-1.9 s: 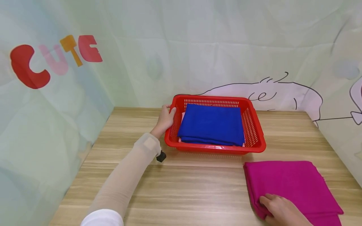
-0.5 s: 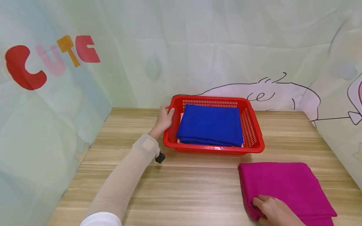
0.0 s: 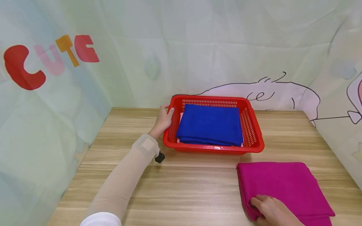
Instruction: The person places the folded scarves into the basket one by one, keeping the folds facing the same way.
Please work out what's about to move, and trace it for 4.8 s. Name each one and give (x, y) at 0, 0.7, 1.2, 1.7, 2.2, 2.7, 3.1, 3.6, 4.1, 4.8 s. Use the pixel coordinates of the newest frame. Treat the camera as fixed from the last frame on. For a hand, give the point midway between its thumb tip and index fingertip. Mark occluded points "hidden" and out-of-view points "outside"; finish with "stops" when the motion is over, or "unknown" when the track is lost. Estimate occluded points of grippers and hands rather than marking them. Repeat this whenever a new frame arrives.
folded magenta scarf: (283, 192) (280, 193) (277, 194) (275, 194) (272, 194) (269, 195) (266, 195) (263, 195) (261, 195) (258, 195)
right hand: (246, 213) (243, 214) (239, 215) (236, 216) (234, 216) (231, 216) (228, 217) (223, 218) (222, 218) (219, 218)

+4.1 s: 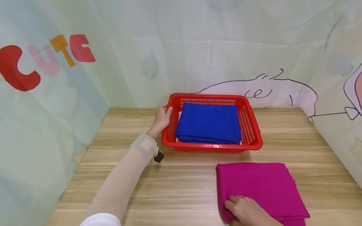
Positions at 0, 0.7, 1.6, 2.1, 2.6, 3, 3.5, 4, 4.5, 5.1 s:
folded magenta scarf: (260, 193) (257, 193) (252, 193) (246, 193) (242, 194) (240, 193) (237, 194) (236, 194) (233, 194) (231, 194)
right hand: (222, 216) (218, 217) (213, 217) (206, 218) (201, 218) (196, 219) (192, 221) (191, 221) (188, 222) (186, 223)

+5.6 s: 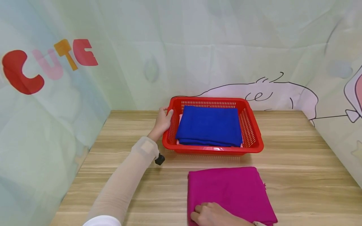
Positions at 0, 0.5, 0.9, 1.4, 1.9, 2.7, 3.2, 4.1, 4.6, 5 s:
left hand: (164, 109) (164, 109) (164, 109) (164, 109) (164, 109) (163, 110) (160, 112) (154, 120) (152, 126) (153, 131)
right hand: (185, 225) outside (183, 225) outside outside outside outside (203, 204) (214, 192) (224, 185)

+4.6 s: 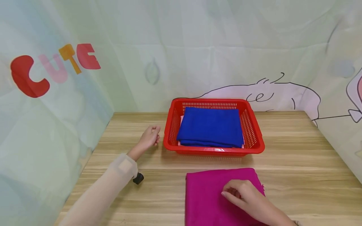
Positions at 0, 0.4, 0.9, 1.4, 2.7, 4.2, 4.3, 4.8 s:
left hand: (154, 127) (154, 132) (158, 145) (168, 157) (181, 180) (184, 189) stops
right hand: (215, 193) (225, 186) (236, 180) (248, 178) (251, 187) (249, 193) stops

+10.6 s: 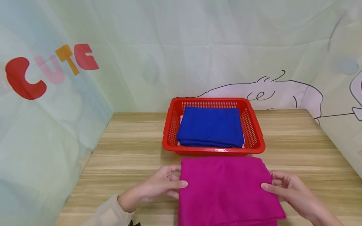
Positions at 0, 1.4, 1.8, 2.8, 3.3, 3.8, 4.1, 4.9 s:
folded magenta scarf: (228, 190) (227, 181) (226, 177) (225, 170) (225, 165) (224, 161) (224, 160) (222, 153)
left hand: (183, 178) (180, 168) (180, 164) (178, 157) (179, 154) (178, 150) (177, 147) (178, 141)

